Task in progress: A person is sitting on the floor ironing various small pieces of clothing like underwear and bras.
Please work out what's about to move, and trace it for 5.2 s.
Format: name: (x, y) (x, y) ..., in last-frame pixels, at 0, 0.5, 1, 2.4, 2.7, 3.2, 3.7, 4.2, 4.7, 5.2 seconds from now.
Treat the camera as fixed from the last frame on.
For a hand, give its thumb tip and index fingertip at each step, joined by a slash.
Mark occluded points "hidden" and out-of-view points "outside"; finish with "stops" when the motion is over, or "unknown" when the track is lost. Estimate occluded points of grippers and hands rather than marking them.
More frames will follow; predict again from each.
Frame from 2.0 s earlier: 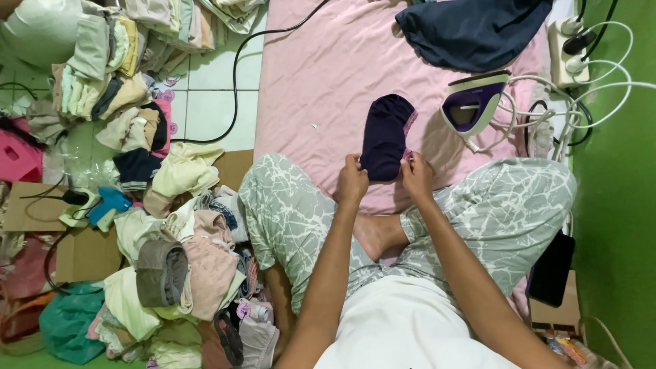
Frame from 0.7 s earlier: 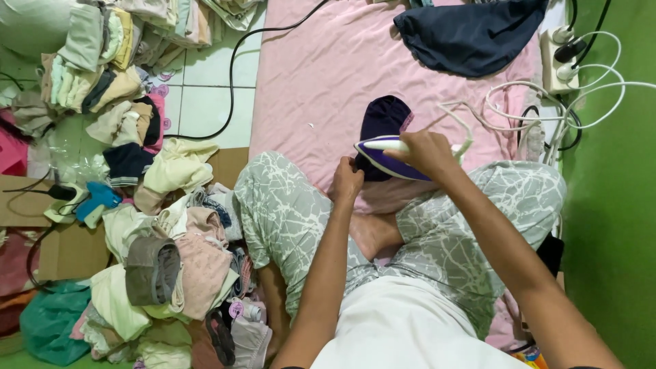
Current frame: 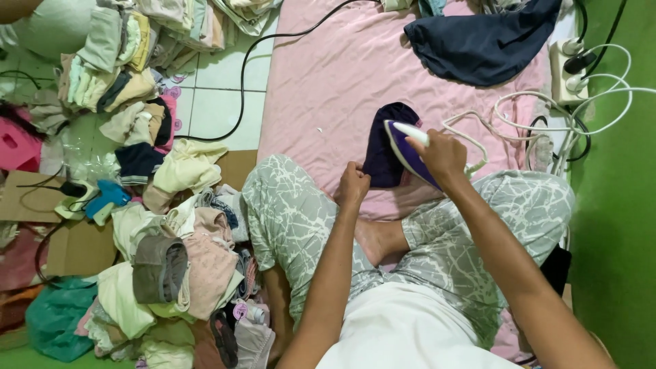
purple and white iron: (418, 152) (450, 134) (451, 131) (441, 141) (416, 158) (417, 168) (447, 150) stops
navy underwear with pink trim: (385, 146) (392, 144) (398, 147) (388, 161) (385, 171) (381, 165) (388, 164) (384, 159) (383, 154) (381, 151)
left hand: (365, 177)/(363, 168) (367, 170)/(362, 164) (403, 114)/(403, 95) (405, 201)/(408, 188) (374, 173)/(372, 166) (371, 170)/(370, 164) (370, 172)/(368, 165) (417, 169)/(395, 156) (399, 160)/(393, 152) (355, 144)/(358, 150)
right hand: (405, 138)/(430, 143) (442, 110)/(461, 121) (441, 107)/(462, 119) (428, 128)/(449, 128) (405, 155)/(423, 146) (404, 167)/(424, 159) (440, 129)/(461, 135) (436, 127)/(459, 132) stops

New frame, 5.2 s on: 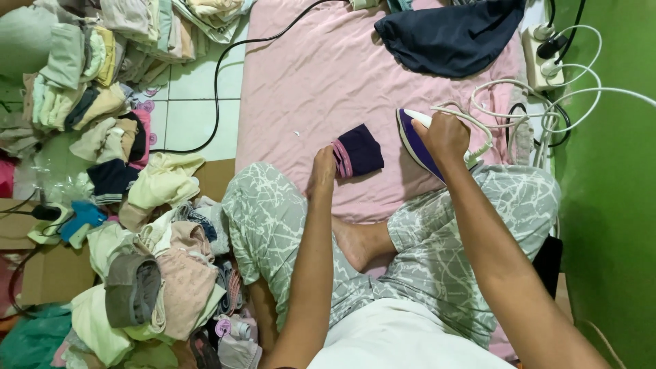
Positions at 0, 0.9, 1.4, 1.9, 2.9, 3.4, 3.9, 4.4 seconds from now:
purple and white iron: (423, 141) (382, 150) (368, 164) (368, 165) (370, 165) (371, 164) (378, 161) (404, 121)
navy underwear with pink trim: (358, 152) (351, 157) (343, 153) (343, 152) (343, 152) (341, 155) (345, 158) (357, 155)
left hand: (330, 146)/(335, 152) (344, 156)/(337, 155) stops
right hand: (411, 121)/(436, 128) (362, 130)/(390, 136) (354, 142)/(374, 150) (352, 142)/(374, 153) (352, 143)/(374, 154) (357, 141)/(378, 153) (364, 139)/(384, 151) (409, 97)/(408, 115)

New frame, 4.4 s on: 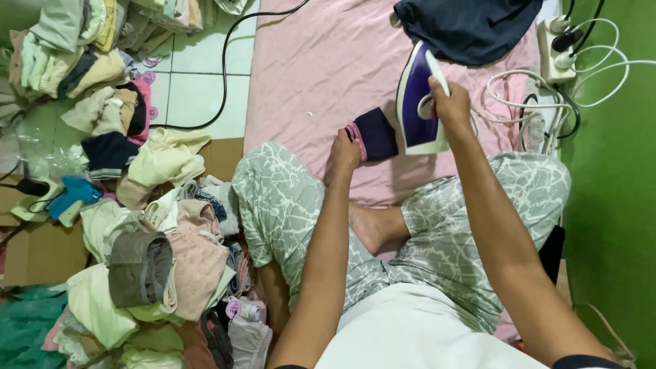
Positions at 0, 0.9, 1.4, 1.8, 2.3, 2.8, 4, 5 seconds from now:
purple and white iron: (421, 103) (450, 97) (449, 97) (449, 97) (449, 97) (449, 97) (449, 97) (377, 143)
navy underwear with pink trim: (372, 136) (372, 135) (369, 135) (369, 133) (369, 134) (371, 134) (369, 134) (355, 133)
right hand: (432, 77)/(429, 96) (438, 121)/(445, 115) (385, 137)/(393, 130) (383, 131)/(390, 129) (390, 129)/(394, 126) (390, 120)/(390, 130) (383, 152)/(418, 133) (378, 125)/(385, 112)

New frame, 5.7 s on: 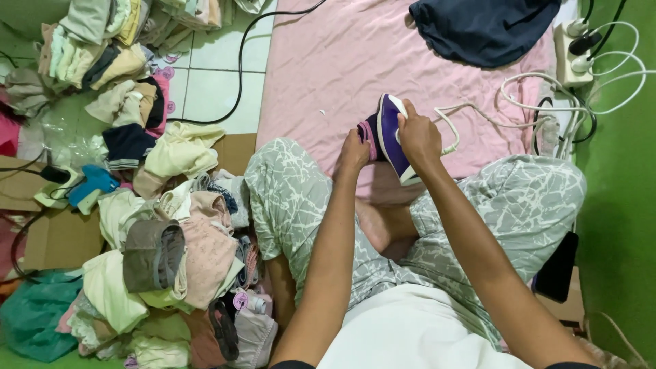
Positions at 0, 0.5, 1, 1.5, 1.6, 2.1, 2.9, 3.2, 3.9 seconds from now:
purple and white iron: (398, 137) (404, 140) (406, 141) (406, 144) (407, 145) (408, 151) stops
right hand: (400, 116)/(405, 104) (407, 116)/(412, 106) (409, 117)/(419, 113) (409, 122)/(424, 127) (410, 125)/(424, 129) stops

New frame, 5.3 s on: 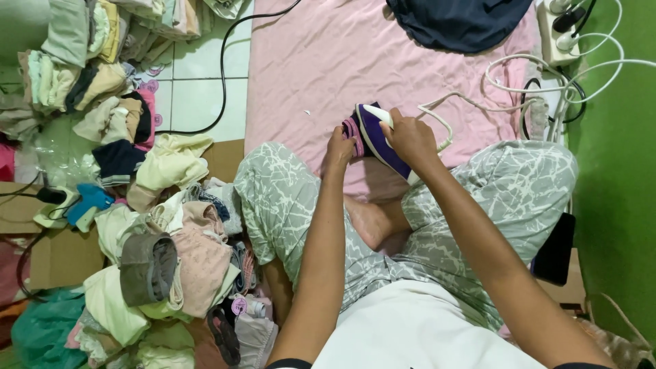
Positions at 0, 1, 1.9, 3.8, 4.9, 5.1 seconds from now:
purple and white iron: (385, 141) (379, 142) (394, 114) (419, 111) stops
navy underwear with pink trim: (356, 133) (356, 136) (363, 134) hidden (175, 364) (175, 364)
pale yellow underwear: (173, 162) (173, 162) (173, 162) (173, 162) (191, 158) (190, 131)
right hand: (380, 123)/(395, 122) (373, 127)/(387, 127) (399, 87)/(412, 91) (427, 99)/(430, 112) (427, 102)/(430, 113) (423, 101)/(428, 117)

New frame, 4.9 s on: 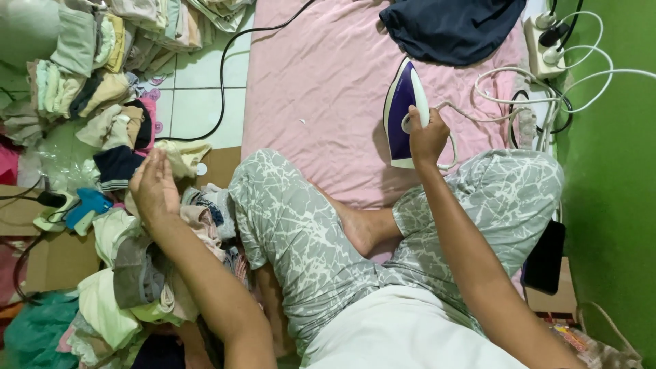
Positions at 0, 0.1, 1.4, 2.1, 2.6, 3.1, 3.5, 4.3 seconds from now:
purple and white iron: (407, 113) (404, 113) (451, 95) (446, 91) stops
pale yellow underwear: (182, 158) (179, 130) (359, 129) (360, 129) (375, 171) (385, 174) (384, 176) (361, 128)
left hand: (158, 157)/(156, 152) (141, 157)/(145, 131) (340, 161)/(341, 153) (352, 165)/(351, 156) (352, 182)/(343, 172) (314, 160)/(311, 149) (296, 146)/(298, 137) (309, 166)/(311, 169)
right hand: (413, 107)/(417, 118) (410, 107)/(415, 122) (437, 112)/(447, 106) (384, 169)/(403, 137) (403, 161)/(407, 157) (453, 179)/(453, 169) (476, 161)/(473, 152) (420, 177)/(414, 170)

